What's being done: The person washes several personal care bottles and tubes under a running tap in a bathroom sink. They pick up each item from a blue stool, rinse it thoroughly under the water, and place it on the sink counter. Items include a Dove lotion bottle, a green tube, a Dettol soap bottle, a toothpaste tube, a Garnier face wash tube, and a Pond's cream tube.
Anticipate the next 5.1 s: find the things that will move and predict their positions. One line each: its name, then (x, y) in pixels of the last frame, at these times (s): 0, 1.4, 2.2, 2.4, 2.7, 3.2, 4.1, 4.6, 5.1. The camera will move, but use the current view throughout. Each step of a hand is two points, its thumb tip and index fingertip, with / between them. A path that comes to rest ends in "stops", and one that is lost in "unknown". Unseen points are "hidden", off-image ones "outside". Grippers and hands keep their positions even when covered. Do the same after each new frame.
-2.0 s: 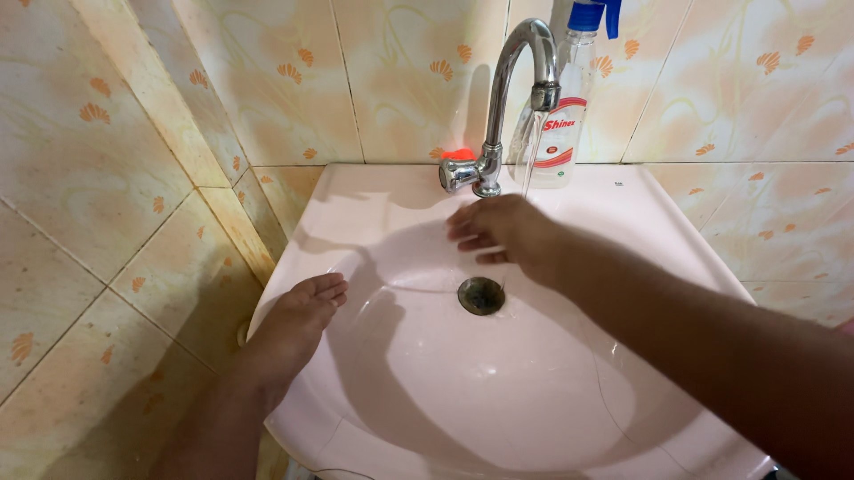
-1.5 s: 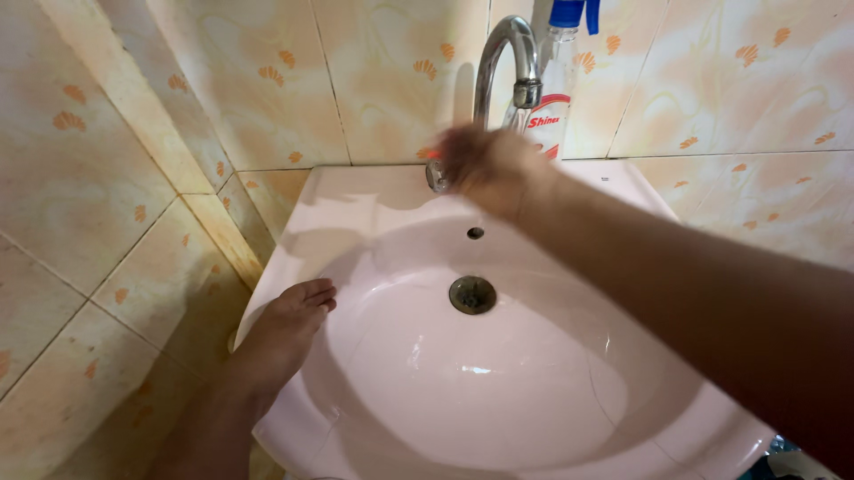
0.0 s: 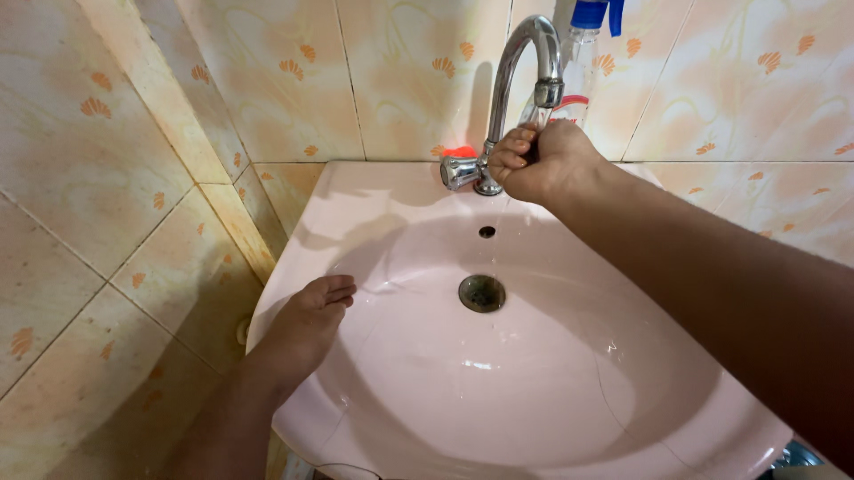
left hand: (339, 309)/(351, 285) (452, 382)/(440, 351) (535, 373)/(511, 340) (505, 208)/(516, 226) (466, 152)/(495, 146) (478, 153)/(498, 144) (487, 183)/(522, 173) (564, 248)/(563, 286) (491, 156)/(516, 146)
right hand: (519, 134)/(529, 133) (534, 166)/(528, 156) (529, 164)/(511, 175) (543, 151)/(514, 142) (569, 166)/(527, 146) (576, 168)/(536, 141) (587, 193)/(555, 173) (596, 255)/(588, 277) (582, 164)/(539, 145)

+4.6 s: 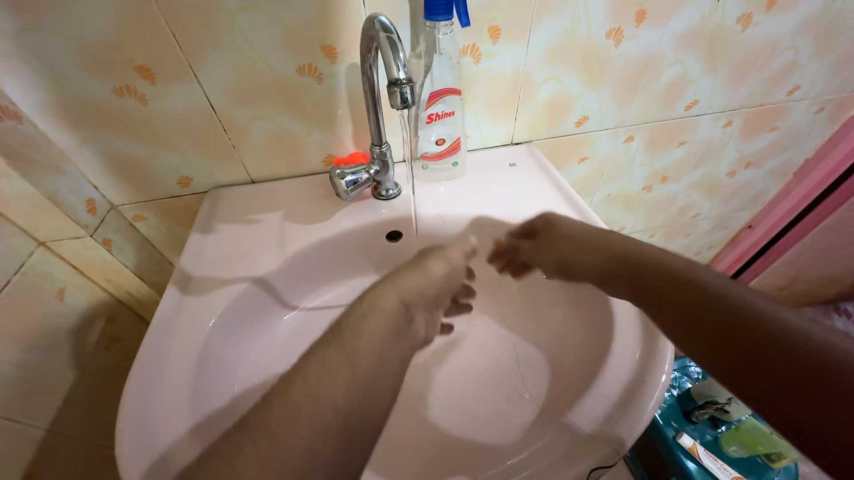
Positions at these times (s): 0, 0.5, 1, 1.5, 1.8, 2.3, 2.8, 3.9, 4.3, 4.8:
left hand: (468, 241)/(477, 277) (377, 158)/(403, 144) (349, 165)/(390, 144) (445, 206)/(473, 197) (473, 221)/(483, 234) (396, 161)/(398, 169) (373, 136)/(407, 144) (468, 191)/(480, 213) (439, 180)/(436, 202) (354, 158)/(369, 185)
right hand: (498, 242)/(498, 264) (470, 154)/(425, 141) (463, 162)/(421, 140) (534, 219)/(497, 199) (552, 234)/(530, 262) (461, 154)/(435, 177) (447, 121)/(408, 155) (480, 195)/(466, 209) (476, 190)/(473, 193) (436, 221)/(432, 230)

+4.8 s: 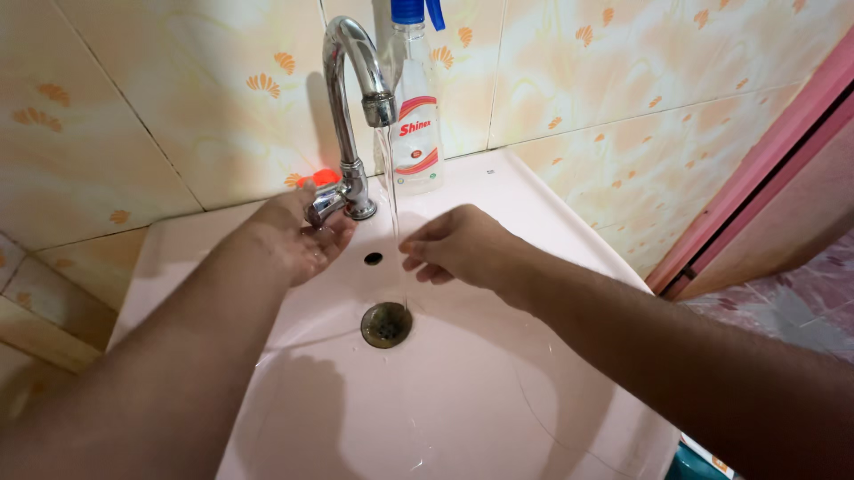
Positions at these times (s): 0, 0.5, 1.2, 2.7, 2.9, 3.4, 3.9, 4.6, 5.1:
chrome tap knob: (324, 204) (330, 198) (331, 195) (379, 188) stops
left hand: (310, 184)/(330, 210) (314, 178)/(328, 187) (338, 208)/(311, 192) (671, 207)/(660, 218) (781, 217)/(770, 224) outside (849, 302)/(843, 312) (755, 342)/(752, 349) (741, 363)/(734, 369)
right hand: (408, 247)/(404, 255) (432, 269)/(426, 285) (428, 289)/(421, 307) (660, 225)/(652, 233) (759, 236)/(747, 242) outside (847, 313)/(835, 316) (774, 358)/(784, 342) (736, 373)/(750, 362)

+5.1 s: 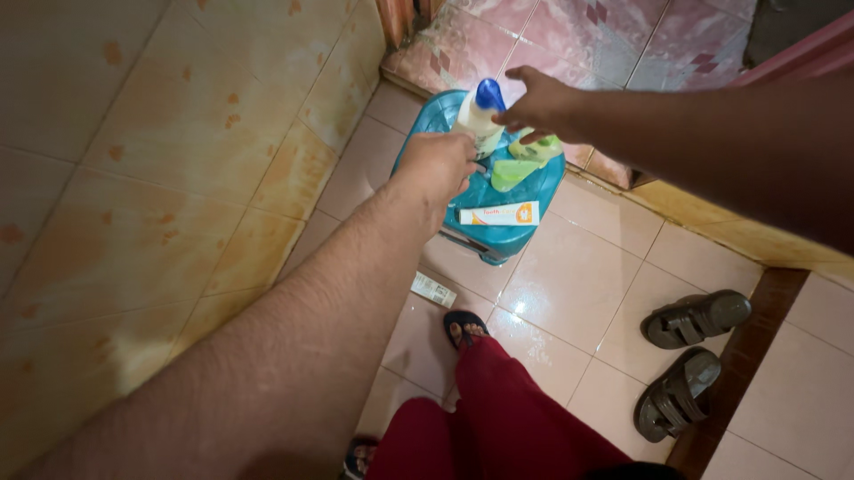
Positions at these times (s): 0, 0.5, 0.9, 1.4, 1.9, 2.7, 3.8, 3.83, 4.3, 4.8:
white Dove bottle with blue pump: (479, 123) (479, 123) (483, 114) (475, 122) (466, 71) hidden hidden hidden hidden hidden
left hand: (474, 140)/(476, 145) (466, 148)/(470, 153) (457, 152)/(459, 156) (456, 146)/(458, 149) (499, 109)/outside unknown
right hand: (494, 124)/(509, 76) (493, 91)/(500, 50) (500, 105)/(501, 67) (490, 108)/(483, 80) outside unknown

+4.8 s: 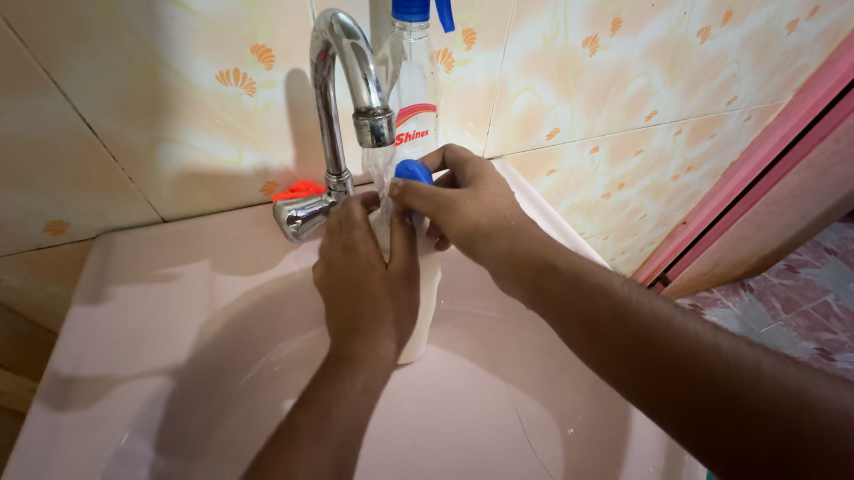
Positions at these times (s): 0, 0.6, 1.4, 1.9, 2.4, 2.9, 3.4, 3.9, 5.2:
white Dove bottle with blue pump: (407, 277) (409, 287) (409, 277) (407, 276) (396, 286) (377, 296) (377, 289) (388, 296) (412, 301)
left hand: (402, 210)/(376, 202) (380, 205)/(386, 204) (439, 320)/(368, 265) (441, 275)/(372, 236) (419, 284)/(380, 235) (416, 305)/(383, 226) (413, 305)/(356, 233) (405, 327)/(373, 231) (402, 381)/(350, 317)
right hand: (391, 188)/(410, 192) (394, 182)/(421, 189) (412, 184)/(437, 199) (396, 231)/(426, 186) (377, 234)/(422, 220) (376, 248)/(398, 220) (390, 252)/(408, 235) (396, 270)/(393, 237) (432, 257)/(439, 246)

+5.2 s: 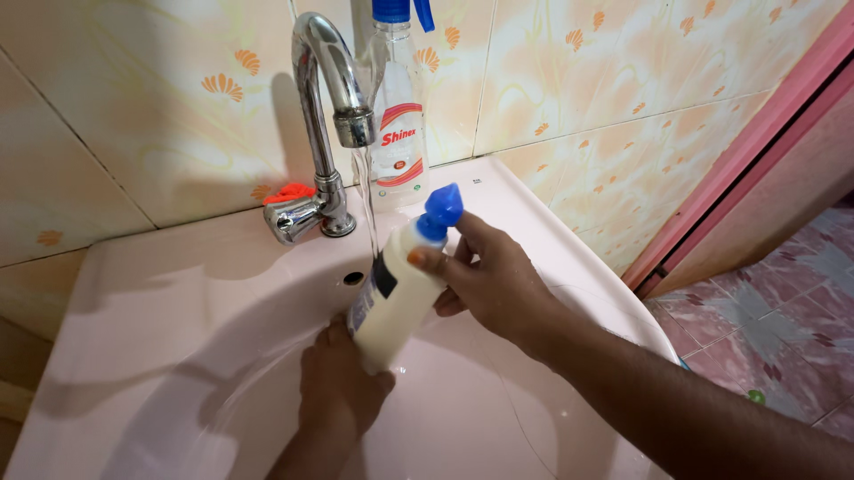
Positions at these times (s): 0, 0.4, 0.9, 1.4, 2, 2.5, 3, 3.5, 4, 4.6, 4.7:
white Dove bottle with blue pump: (398, 296) (389, 314) (401, 323) (404, 314) (386, 315) (408, 302) (405, 303) (404, 307) (426, 297) (509, 128) (514, 119)
chrome tap knob: (288, 220) (288, 220) (290, 223) (283, 220) (265, 227) (289, 221) (284, 213) stops
left hand: (390, 376)/(338, 313) (376, 396)/(371, 326) (287, 208)/(287, 228) (302, 236)/(265, 201) (250, 221)/(253, 235) (283, 198)/(289, 218) (293, 214)/(272, 218) (293, 270)/(267, 253) (438, 319)/(404, 280) (496, 228)/(429, 180) (504, 226)/(437, 178)
right hand: (415, 251)/(423, 240) (401, 290)/(393, 247) (397, 288)/(415, 265) (385, 267)/(425, 231) (365, 281)/(375, 255) (398, 248)/(418, 221) (391, 260)/(406, 245) (395, 255)/(403, 245) (430, 330)/(422, 246) (516, 117)/(517, 78) (516, 113)/(522, 67)

